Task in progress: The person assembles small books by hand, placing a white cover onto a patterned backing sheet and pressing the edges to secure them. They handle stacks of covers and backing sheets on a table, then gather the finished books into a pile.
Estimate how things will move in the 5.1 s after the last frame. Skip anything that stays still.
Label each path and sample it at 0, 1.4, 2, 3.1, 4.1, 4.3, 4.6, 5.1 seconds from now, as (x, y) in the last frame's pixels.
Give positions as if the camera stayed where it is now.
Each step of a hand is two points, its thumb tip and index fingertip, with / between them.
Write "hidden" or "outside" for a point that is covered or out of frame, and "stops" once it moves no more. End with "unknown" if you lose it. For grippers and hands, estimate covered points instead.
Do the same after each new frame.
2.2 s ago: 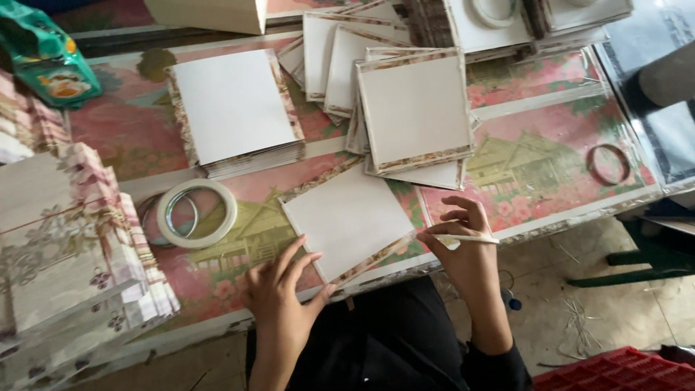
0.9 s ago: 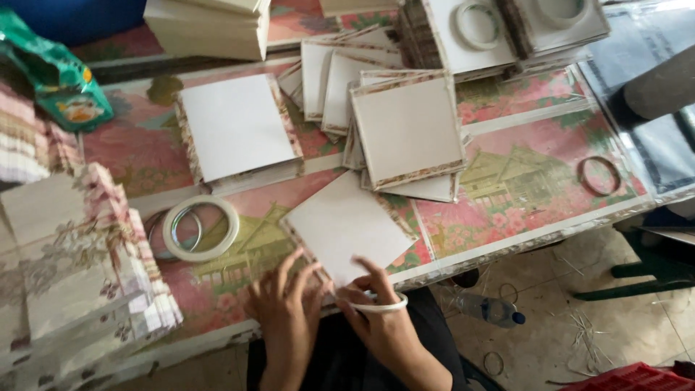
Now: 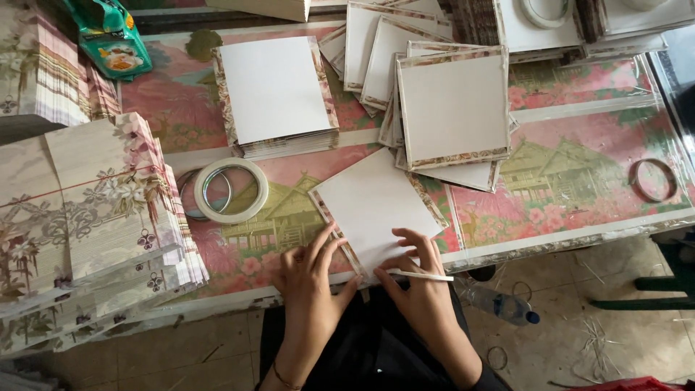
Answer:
white card with floral border: (377, 215) (376, 212) (362, 224) (360, 203) stops
thin white tape roll: (421, 276) (493, 219) (422, 274) (414, 282) (412, 258) (414, 253) (453, 222) (481, 190)
left hand: (356, 279)/(346, 239) (362, 280)/(346, 245) (305, 258)/(290, 232) (357, 273)/(342, 237) (364, 271)/(342, 239) (366, 271)/(344, 240) (364, 277)/(345, 247) (366, 276)/(348, 251)
right hand: (378, 269)/(384, 269) (446, 223)/(464, 199) (391, 288)/(396, 286) (376, 280)/(379, 273) (373, 265)/(378, 264) (374, 259)/(378, 254) (409, 238)/(427, 197) (437, 202)/(441, 199)

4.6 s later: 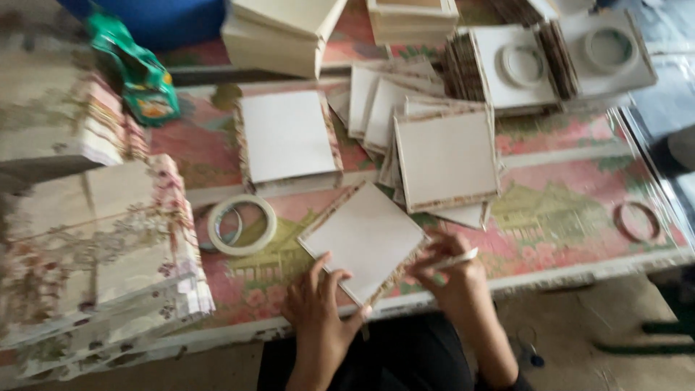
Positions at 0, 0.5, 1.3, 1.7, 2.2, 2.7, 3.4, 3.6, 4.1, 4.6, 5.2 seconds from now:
white card with floral border: (364, 241) (365, 240) (351, 245) (351, 248) (354, 248) (355, 251) (436, 274) (462, 180) (450, 172) hidden hidden
thin white tape roll: (451, 261) (476, 230) (443, 283) (447, 299) (471, 349) (469, 329) (524, 312) (513, 296) (500, 242) (506, 205) (447, 116)
stack of floral-bordered cards: (446, 161) (446, 161) (446, 161) (446, 161) (446, 161) (446, 161) (446, 161) (446, 161) (452, 183) (415, 191) (328, 270)
loose batch of floral-bordered cards: (380, 96) (380, 96) (380, 96) (380, 96) (380, 96) (380, 96) (380, 96) (380, 96) (380, 96) (380, 96) (390, 131)
left hand: (367, 313)/(348, 283) (368, 313)/(351, 287) (315, 300)/(289, 277) (391, 294)/(381, 264) (397, 297)/(384, 261) (371, 276)/(343, 212) (410, 252)/(396, 241) (453, 164)/(458, 131) (456, 160)/(434, 120) (406, 169)/(388, 159) (290, 250)/(292, 238)
right hand: (409, 275)/(426, 236) (435, 241)/(439, 238) (408, 284)/(412, 283) (410, 294)/(410, 292) (420, 318)/(424, 323) (425, 309)/(436, 292) (490, 285)/(508, 263) (491, 270)/(512, 248) (481, 223)/(492, 222) (465, 174)/(474, 163) (396, 124)/(438, 85)

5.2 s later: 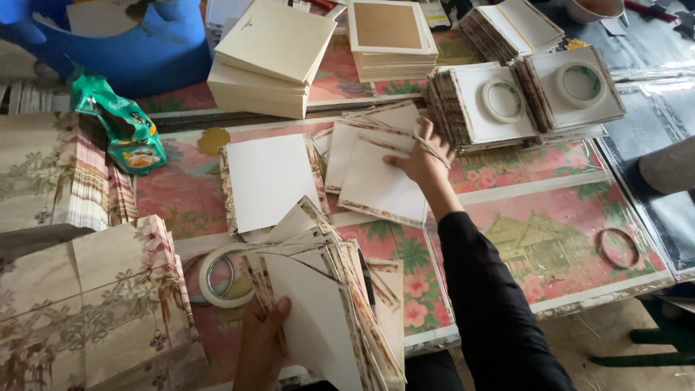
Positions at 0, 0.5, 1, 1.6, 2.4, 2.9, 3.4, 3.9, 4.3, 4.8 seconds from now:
thin white tape roll: (433, 152) (458, 151) (433, 155) (422, 157) (501, 306) (513, 333) (484, 331) (470, 338) (537, 370) (447, 327)
stack of floral-bordered cards: (324, 315) (332, 305) (338, 311) (343, 311) (370, 305) (386, 297) (375, 309) (364, 348) (374, 308) (367, 301)
loose batch of floral-bordered cards: (378, 168) (377, 175) (358, 175) (341, 173) hidden hidden hidden hidden hidden hidden
left hand: (285, 299)/(286, 284) (296, 299)/(297, 286) (304, 305)/(304, 290) (311, 304)/(310, 295) (328, 332)/(290, 281) (356, 336)/(275, 271) (343, 348)/(292, 279) (314, 337)/(301, 331) (338, 329)/(326, 309) (333, 321)/(338, 305)
right hand: (384, 160)/(423, 122) (398, 164)/(440, 129) (380, 161)/(421, 133) (382, 176)/(411, 145) (474, 351)/(505, 259) (441, 325)/(490, 290) (409, 348)/(412, 323) (415, 384)/(453, 303) (407, 381)/(470, 325) (375, 332)/(370, 287)

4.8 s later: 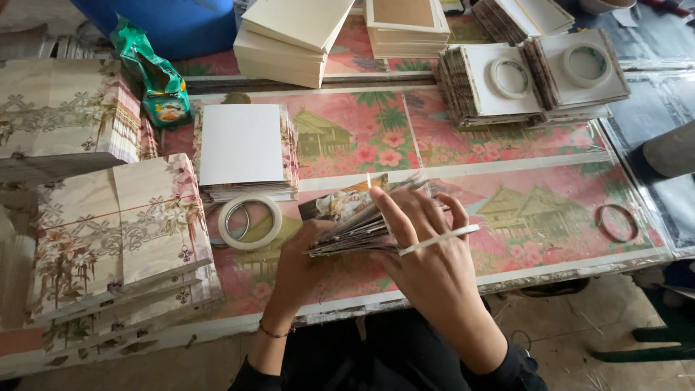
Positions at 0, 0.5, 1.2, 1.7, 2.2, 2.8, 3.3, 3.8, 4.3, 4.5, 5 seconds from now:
thin white tape roll: (439, 240) (521, 234) (471, 245) (457, 251) (449, 254) (624, 112) (512, 108) (657, 98) (573, 88) (526, 97) (635, 85)
stack of floral-bordered cards: (369, 223) (391, 231) (392, 248) (380, 235) (378, 235) (356, 219) (342, 209) (491, 36) (483, 66) (494, 60) (502, 76)
thick white tape roll: (510, 78) (510, 78) (510, 78) (510, 78) (510, 78) (510, 78) (503, 76) (651, 33) (576, 15) (511, 42) (499, 62)
left hand: (337, 248)/(343, 235) (331, 246)/(262, 182) (367, 243)/(347, 226) (360, 240)/(332, 204) (358, 247)/(323, 209) unknown
right hand: (374, 253)/(372, 196) (438, 241)/(488, 198) (399, 253)/(443, 210) (404, 243)/(426, 223) (408, 256)/(413, 248) (611, 52)/(641, 44) (486, 95)/(509, 64) (616, 56)/(689, 11) (554, 38)/(584, 11) (503, 75)/(516, 44) (578, 30)/(610, 11)

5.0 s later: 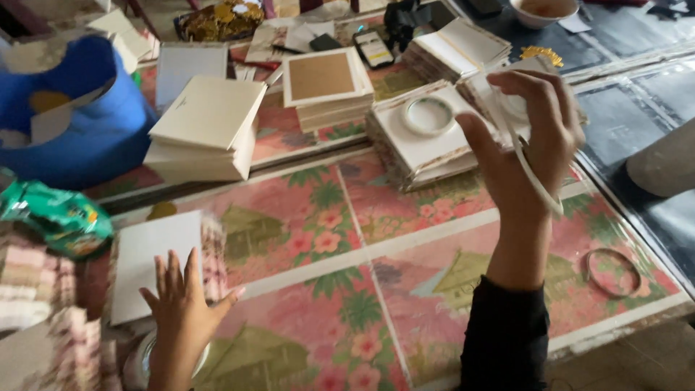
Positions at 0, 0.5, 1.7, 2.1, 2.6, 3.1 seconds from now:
thin white tape roll: (534, 174) outside outside outside outside outside
white card with floral border: (161, 264) (233, 303) (311, 309) (330, 332) (334, 329) (338, 327)
left hand: (243, 291)/(201, 248) (284, 326)/(273, 310) (272, 356)/(269, 338) (287, 373)/(274, 372) (290, 385)/(282, 372) outside/(283, 370)
right hand: (449, 122)/(483, 90) outside outside outside outside outside

